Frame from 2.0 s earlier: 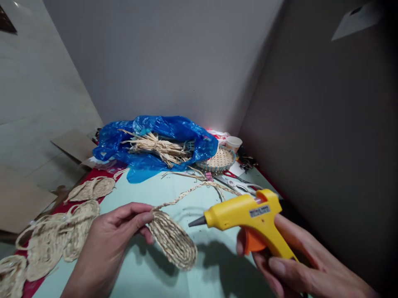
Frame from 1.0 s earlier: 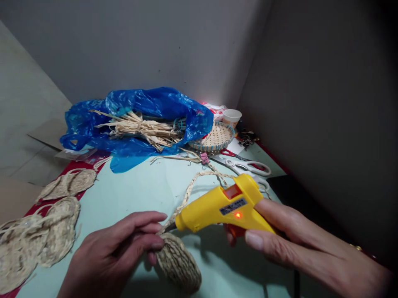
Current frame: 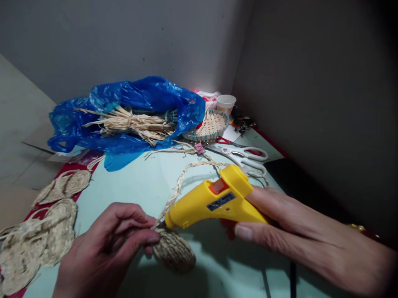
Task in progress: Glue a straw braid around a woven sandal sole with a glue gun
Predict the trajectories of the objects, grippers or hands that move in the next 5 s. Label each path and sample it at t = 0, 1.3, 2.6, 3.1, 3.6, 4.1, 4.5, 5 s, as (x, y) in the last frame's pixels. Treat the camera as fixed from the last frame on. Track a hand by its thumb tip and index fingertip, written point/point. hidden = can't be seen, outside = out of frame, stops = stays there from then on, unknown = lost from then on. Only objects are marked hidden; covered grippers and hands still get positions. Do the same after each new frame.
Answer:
oval woven straw sole: (173, 250) (170, 246) (166, 241) (166, 240) (166, 242) (165, 241) (161, 240) (160, 239)
long straw braid: (185, 171) (174, 174) (165, 170) (163, 167) (162, 168) (160, 167) (156, 165) (154, 164)
left hand: (152, 224)/(139, 222) (143, 222)/(133, 216) (139, 220)/(127, 214) (135, 219)/(122, 212) (137, 222)/(123, 215) (134, 218)/(119, 213) (131, 217)/(115, 211) (130, 216)/(114, 208)
right hand: (227, 223)/(224, 226) (233, 224)/(224, 225) (234, 223)/(231, 222) (234, 222)/(229, 221) (234, 224)/(238, 228) (238, 224)/(240, 229) (238, 226)/(236, 227) (239, 223)/(239, 227)

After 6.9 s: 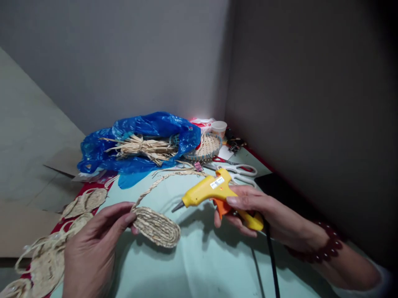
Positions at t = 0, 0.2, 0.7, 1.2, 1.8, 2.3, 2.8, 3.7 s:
yellow hot glue gun: (213, 190) (212, 214) (205, 225) (204, 212) stops
oval woven straw sole: (156, 227) (152, 221) (154, 227) (165, 233) (171, 235) (173, 245) (178, 258) (183, 244)
long straw braid: (163, 178) (166, 176) (167, 177) (176, 177) (181, 180) (182, 187) (187, 190) (196, 191)
left hand: (134, 210)/(128, 204) (132, 206)/(128, 201) (134, 210)/(134, 204) (140, 217)/(141, 208) (145, 220)/(150, 215) (150, 227)/(143, 255) (155, 239)/(152, 234) (165, 249)/(177, 231)
right hand: (224, 199)/(221, 219) (223, 220)/(224, 239) (216, 221)/(227, 226) (184, 241)/(174, 231) (190, 236)/(182, 246) (196, 243)/(179, 235) (202, 252)/(200, 272) (201, 235)/(199, 250)

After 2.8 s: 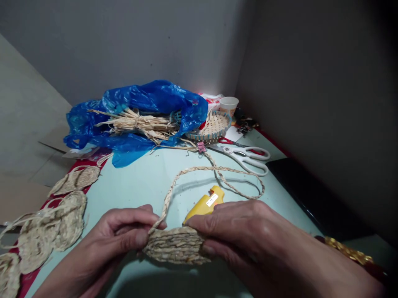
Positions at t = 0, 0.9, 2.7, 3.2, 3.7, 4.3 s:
oval woven straw sole: (176, 246) (182, 229) (190, 272) (186, 269) (177, 252) (177, 249)
long straw braid: (188, 171) (199, 172) (281, 188) (281, 189) (277, 191) (272, 196)
left hand: (149, 223)/(147, 216) (161, 233)/(176, 215) unknown
right hand: (206, 242)/(203, 265) (203, 221)/(201, 237) (211, 231)/(188, 230) (211, 241)/(193, 245) (212, 246)/(194, 252) (196, 236)/(177, 233)

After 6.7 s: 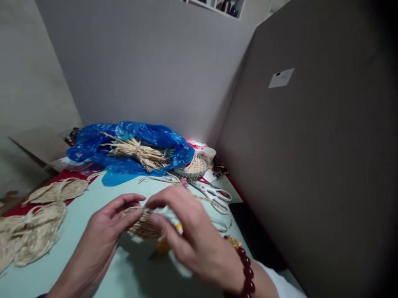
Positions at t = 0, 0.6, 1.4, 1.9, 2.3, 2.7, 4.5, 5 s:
oval woven straw sole: (142, 223) (155, 219) (160, 214) (156, 219) (159, 213) (158, 228) (177, 206) (168, 225)
long straw braid: (218, 222) (213, 204) (219, 205) (216, 210) (218, 211) (219, 207) (225, 207) (229, 208)
left hand: (146, 206)/(140, 197) (136, 196)/(127, 197) (125, 190)/(115, 210) (137, 200)/(135, 208) (137, 200)/(145, 204) (160, 215)/(165, 210) unknown
right hand: (146, 241)/(140, 222) (169, 212)/(169, 214) (173, 206)/(174, 208) (170, 211)/(171, 212) (172, 206)/(174, 209) (169, 211)/(168, 205) (185, 185)/(186, 193) (171, 197)/(173, 206)

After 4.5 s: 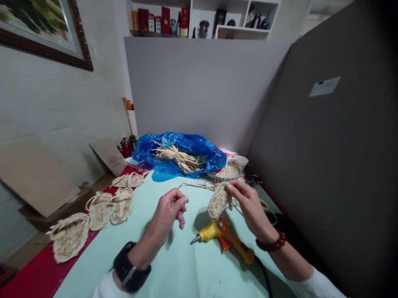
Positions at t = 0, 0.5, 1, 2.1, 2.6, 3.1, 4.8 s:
oval woven straw sole: (218, 201) (213, 213) (214, 220) (213, 220) (212, 220) (212, 222) (196, 219)
long straw braid: (266, 207) (271, 209) (270, 208) (271, 210) (273, 213) (275, 212) (219, 193)
right hand: (226, 184)/(225, 192) (214, 192)/(216, 200) (213, 200)/(215, 206) (213, 200)/(214, 206) (211, 198)/(211, 202) (210, 203)/(213, 210) (239, 244)/(231, 233)

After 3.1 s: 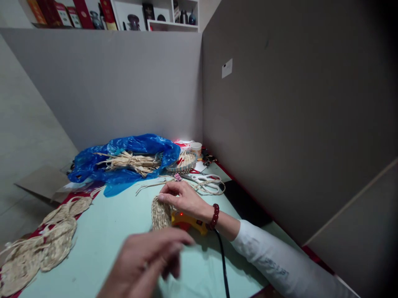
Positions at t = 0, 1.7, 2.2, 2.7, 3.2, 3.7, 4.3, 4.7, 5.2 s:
yellow hot glue gun: (180, 218) (180, 218) (182, 208) (184, 196) (179, 197) stops
oval woven straw sole: (161, 214) (146, 219) (139, 219) (151, 225) stops
long straw braid: (213, 182) (168, 184) (162, 188) (169, 187) (169, 188) (169, 188) stops
right hand: (156, 197)/(160, 203) (197, 222)/(190, 215) unknown

